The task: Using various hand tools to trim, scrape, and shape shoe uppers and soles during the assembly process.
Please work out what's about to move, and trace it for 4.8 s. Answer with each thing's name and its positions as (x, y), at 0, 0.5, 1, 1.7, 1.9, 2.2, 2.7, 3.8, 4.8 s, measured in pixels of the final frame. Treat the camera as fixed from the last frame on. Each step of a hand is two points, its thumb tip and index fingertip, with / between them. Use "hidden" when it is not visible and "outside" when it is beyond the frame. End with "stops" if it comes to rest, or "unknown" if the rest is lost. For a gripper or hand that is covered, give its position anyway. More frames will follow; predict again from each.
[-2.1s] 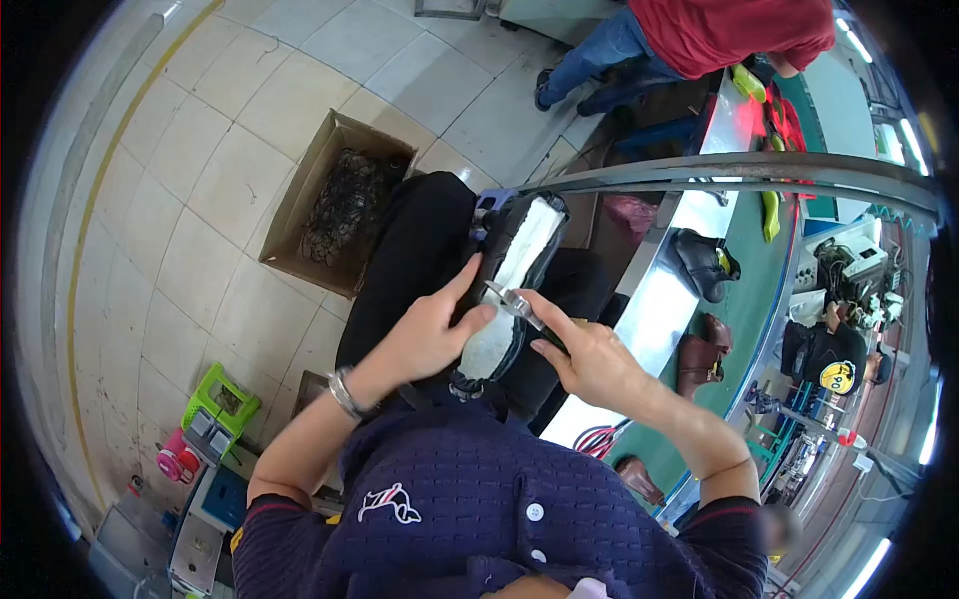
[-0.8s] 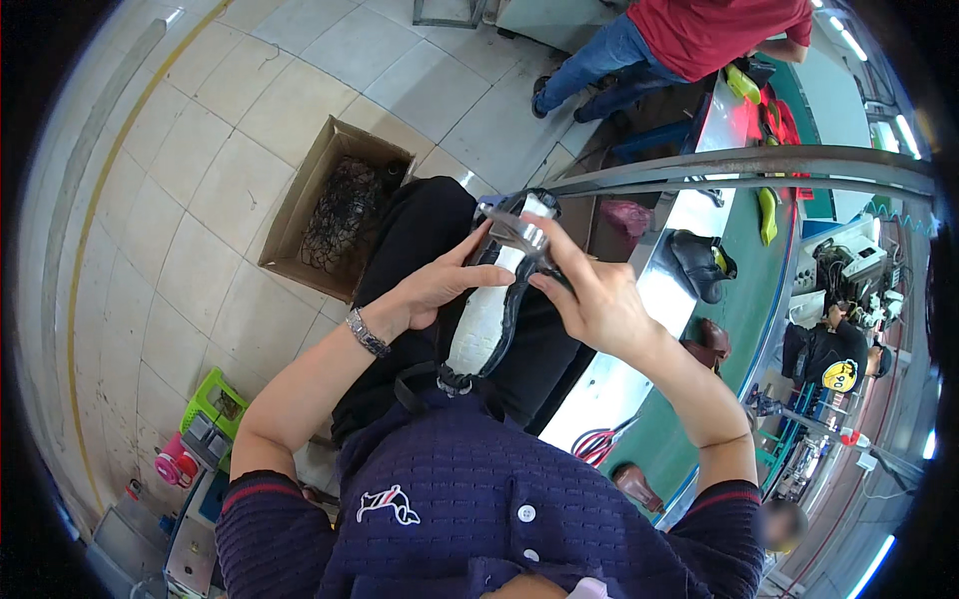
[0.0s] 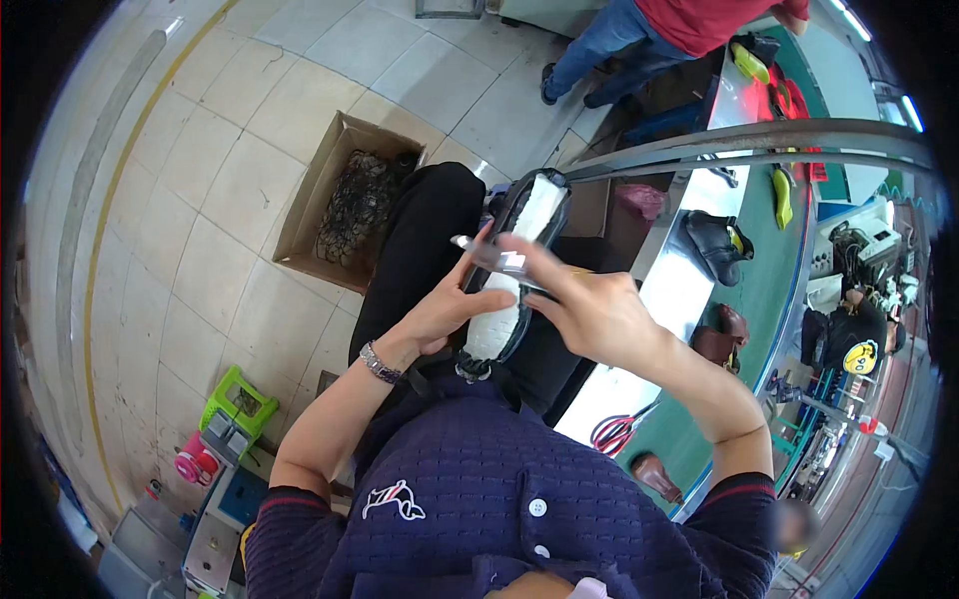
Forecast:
black leather boot with white insole: (512, 273) (501, 273) (490, 275) (470, 318) (472, 325) (464, 334) (458, 333) (563, 299) (659, 465)
green-handled lasting pliers: (517, 268) (477, 335) (608, 292) (554, 398) (553, 404) (538, 406) (528, 404) (618, 380) (618, 380)
brown leather ankle boot: (713, 347) (713, 347) (713, 347) (713, 347) (713, 347) (713, 347) (713, 347) (713, 347) (698, 386)
left hand: (509, 293)/(493, 238) (493, 340)/(494, 319) (527, 272)/(509, 231) (497, 346)/(502, 265) (538, 314)/(517, 280) (542, 326)/(521, 304) (526, 339)/(500, 267) (606, 236)/(605, 222) (565, 301)/(566, 292)
right hand: (541, 298)/(512, 234) (538, 347)/(473, 311) (618, 303)/(590, 282) (545, 387)/(526, 402) (540, 392)/(527, 418) (513, 406)/(524, 435) (505, 418)/(506, 420) (575, 418)/(589, 382) (712, 345)/(711, 354)

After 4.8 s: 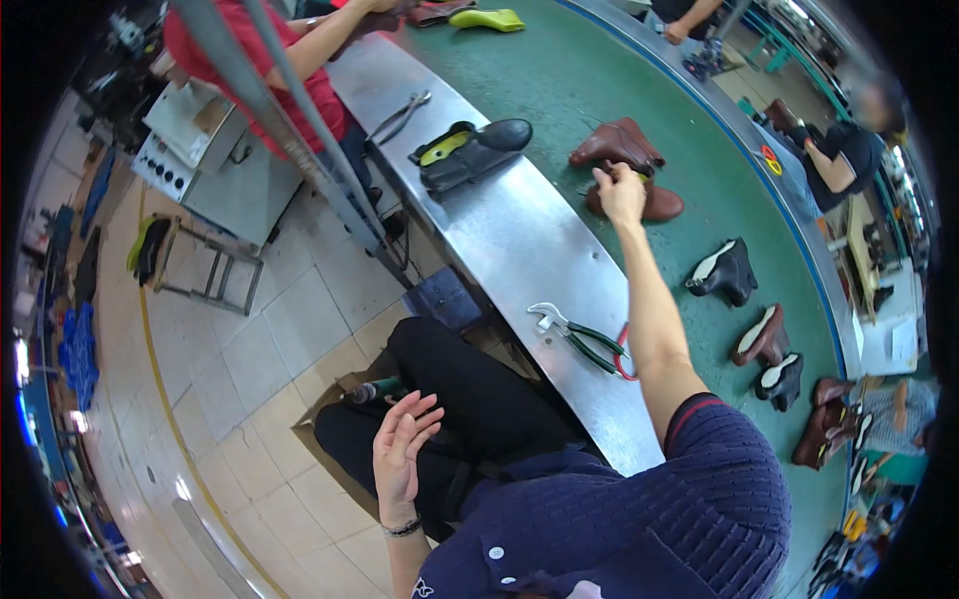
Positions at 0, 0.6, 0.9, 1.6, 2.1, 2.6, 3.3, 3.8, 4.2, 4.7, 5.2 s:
green-handled lasting pliers: (574, 334) (574, 334) (574, 334) (574, 334) (574, 334) (574, 334) (574, 334) (574, 334) (563, 323) (484, 348) (362, 388)
brown leather ankle boot: (641, 202) (480, 327) (442, 349) (459, 430) (477, 431) (448, 440) (420, 462) (426, 458) (375, 465) (381, 431) (370, 427)
thin black tie band: hidden hidden hidden hidden hidden hidden hidden hidden (332, 451) (351, 401) (346, 409)
left hand: (405, 416)/(416, 393) (487, 393)/(448, 297) (467, 399)/(413, 322) (468, 464)/(402, 416) (477, 445)/(455, 416) (441, 450)/(435, 412) (459, 497)/(400, 472) (462, 489)/(409, 468) (304, 428)/(299, 409) (327, 387)/(316, 375) (325, 398)/(314, 383)
right hand: (595, 173)/(609, 173) (483, 238)/(503, 253) (400, 282)/(426, 294) (474, 430)/(461, 404) (493, 437)/(484, 418) (460, 478)/(438, 420) (462, 487)/(405, 448) (432, 476)/(403, 465) (561, 328)/(558, 292) (480, 363)/(474, 325) (368, 406)/(359, 374)

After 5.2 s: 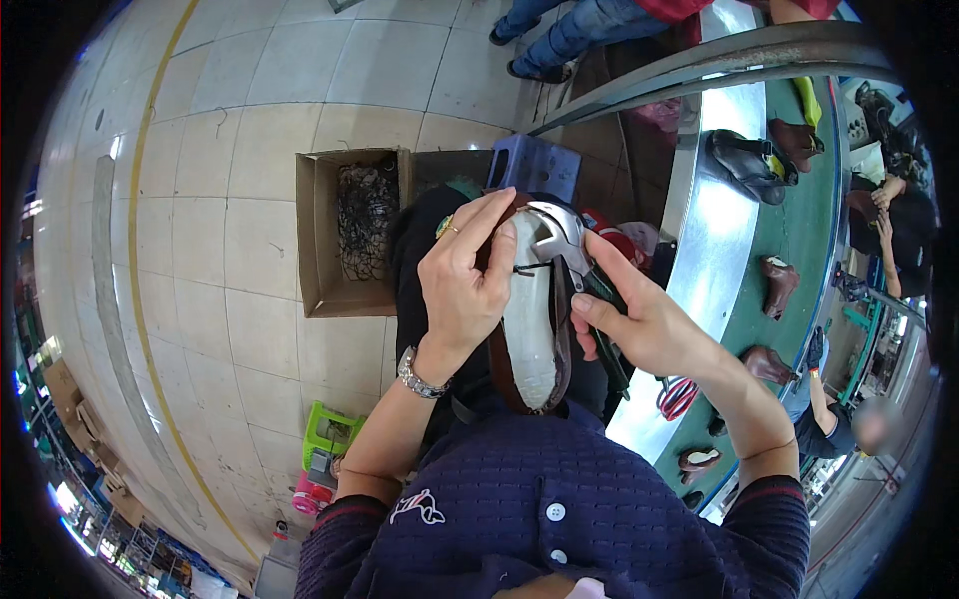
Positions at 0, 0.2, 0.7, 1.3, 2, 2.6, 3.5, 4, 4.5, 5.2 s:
green-handled lasting pliers: (584, 274) (580, 273) (583, 273) (573, 237) (559, 247) (680, 318) stops
brown leather ankle boot: (529, 307) (531, 310) (533, 315) (532, 308) (521, 319) (491, 327) (521, 323) (540, 340) (540, 340) (601, 220)
red-handled scissors: (677, 395) (677, 395) (677, 395) (677, 395) (677, 395) (683, 389) (576, 406) (679, 373) (683, 409) (683, 409)
thin black tie band: (529, 268) (529, 272) (526, 276) (532, 266) (519, 252) (465, 253) (519, 252) (500, 285) hidden hidden
left hand: (509, 226)/(510, 194) (505, 231)/(509, 197) (517, 220)/(507, 199) (517, 218)/(510, 192) (505, 240)/(500, 192) (464, 327)/(441, 329) (494, 344)/(479, 314) (498, 291)/(498, 286) (310, 277)/(266, 248) (618, 202)/(613, 169)
right hand: (580, 303)/(569, 241) (578, 307)/(574, 238) (587, 314)/(584, 247) (585, 271)/(587, 182) (584, 290)/(584, 222) (672, 380)/(690, 378) (573, 380)/(557, 414) (660, 381)/(669, 373) (680, 344)/(696, 338) (679, 332)/(680, 295)

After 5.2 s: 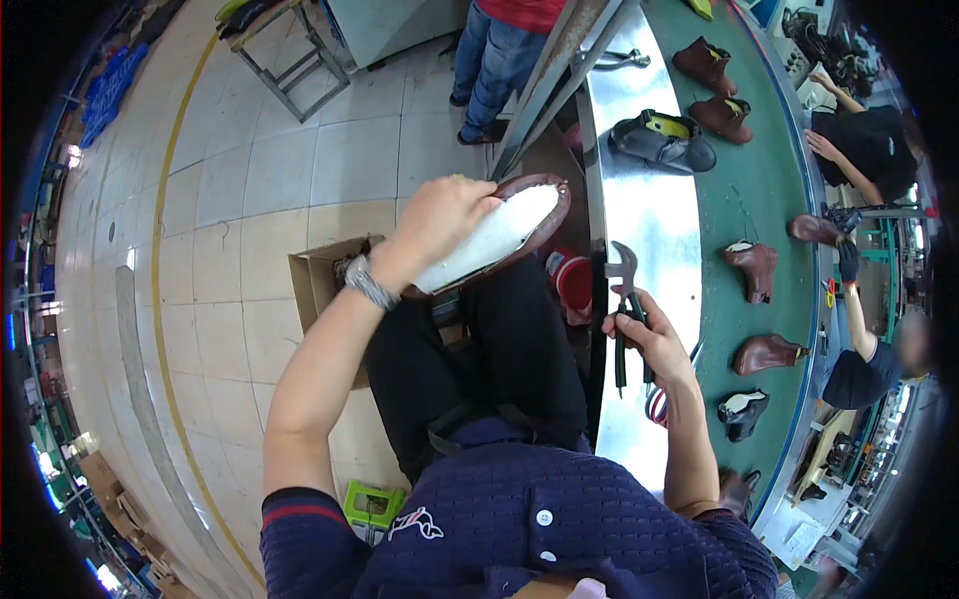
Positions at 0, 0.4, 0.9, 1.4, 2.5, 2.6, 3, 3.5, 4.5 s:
green-handled lasting pliers: (628, 307) (563, 237) (552, 245) (554, 187) (523, 201) (515, 230) (488, 230) (474, 243) (465, 350)
brown leather ankle boot: (487, 237) (491, 228) (488, 244) (480, 235) (473, 238) (471, 237) (471, 231) (464, 249) (439, 333)
left hand: (503, 217)/(497, 192) (502, 219)/(475, 189) (504, 273)/(488, 214) (503, 260)/(487, 211) (503, 254)/(497, 237) (501, 252)/(495, 227) (455, 270)/(439, 228) (448, 290)/(405, 221) (421, 309)/(418, 272)
right hand: (619, 318)/(616, 284) (569, 255)/(553, 198) (567, 271)/(556, 219) (555, 224)/(544, 170) (533, 247)/(520, 183) (533, 250)/(515, 191) (504, 256)/(484, 191) (497, 266)/(482, 213) (520, 356)/(443, 341)

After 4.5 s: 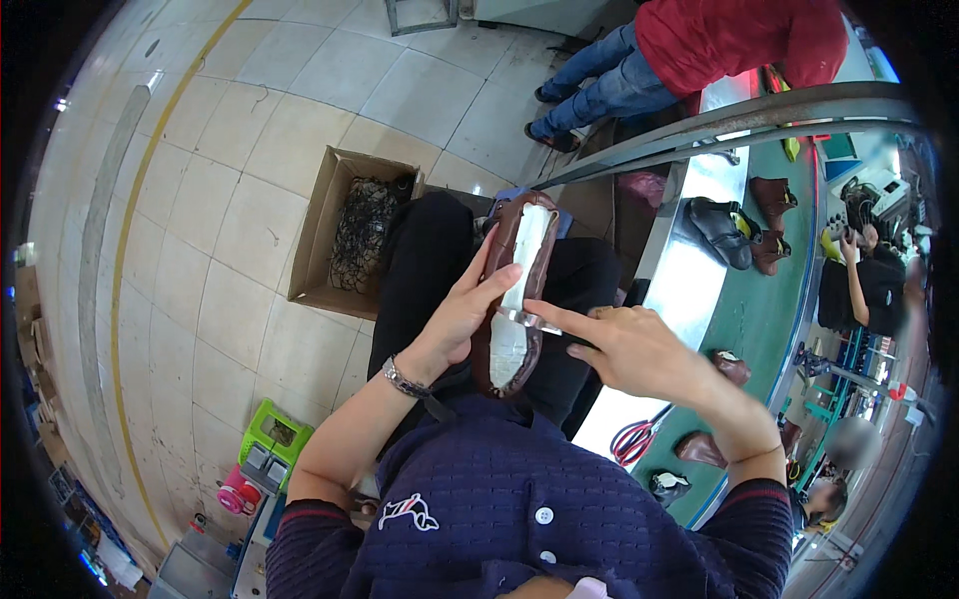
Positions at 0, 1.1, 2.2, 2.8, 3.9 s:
green-handled lasting pliers: (536, 322) (524, 274) (600, 331) (568, 421) (531, 459)
brown leather ankle boot: (515, 295) (510, 306) (528, 315) (536, 378) (521, 422)
left hand: (515, 264)/(504, 229) (486, 291)/(488, 261) (517, 282)/(502, 243) (486, 423)/(486, 296) (480, 342)/(516, 333)
right hand: (585, 348)/(532, 304) (548, 303)/(523, 242) (591, 360)/(586, 319) (555, 407)/(534, 426) (517, 466)/(531, 473)

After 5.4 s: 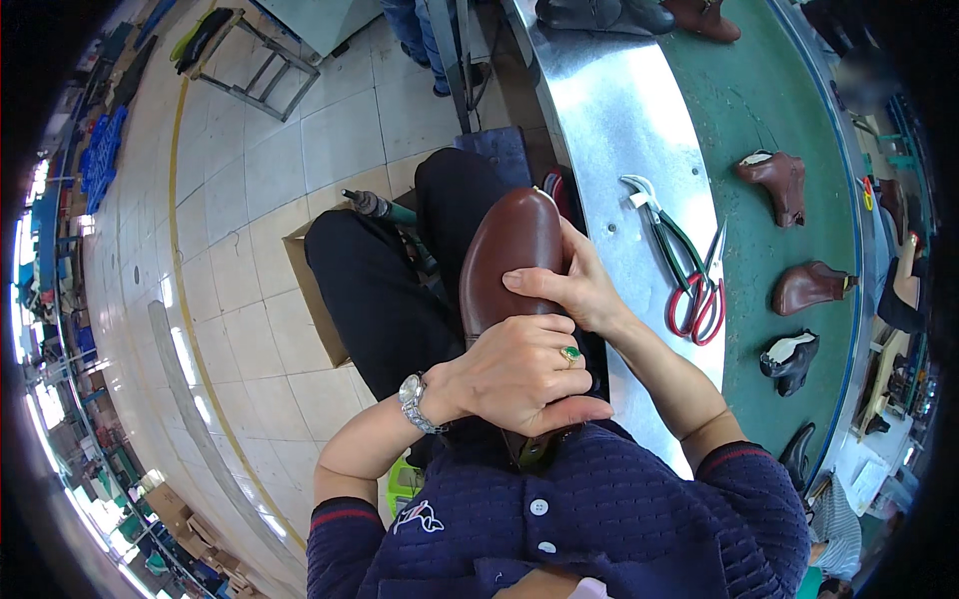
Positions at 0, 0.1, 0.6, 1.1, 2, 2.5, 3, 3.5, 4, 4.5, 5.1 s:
green-handled lasting pliers: (665, 232) (665, 232) (665, 232) (665, 232) (665, 232) (665, 232) (665, 232) (665, 232) (639, 215) (511, 366) (500, 364)
brown leather ankle boot: (512, 292) (522, 291) (810, 282) (812, 282) (795, 279) stops
black leather boot on yellow last: (602, 15) (602, 15) (602, 15) (602, 15) (602, 11) (557, 100) (451, 317) (438, 330) (451, 317) (458, 336) (463, 339)
left hand: (601, 419)/(555, 394) (601, 413)/(559, 391) (544, 261)/(546, 259) (550, 264)/(547, 260) (515, 278)/(511, 268) (482, 250)/(432, 148) (478, 381)/(408, 286) (420, 299)/(416, 258) (418, 277)/(425, 256) (427, 300)/(436, 292) (430, 304)/(438, 294)
right hand: (509, 281)/(512, 221) (510, 265)/(512, 224) (842, 254)/(854, 255) (767, 288)/(792, 297) (546, 13)/outside outside/(621, 18) (411, 258)/(416, 263) (503, 244)/(494, 222) (640, 198)/(634, 198) (485, 364)/(535, 390) (477, 377)/(538, 392)

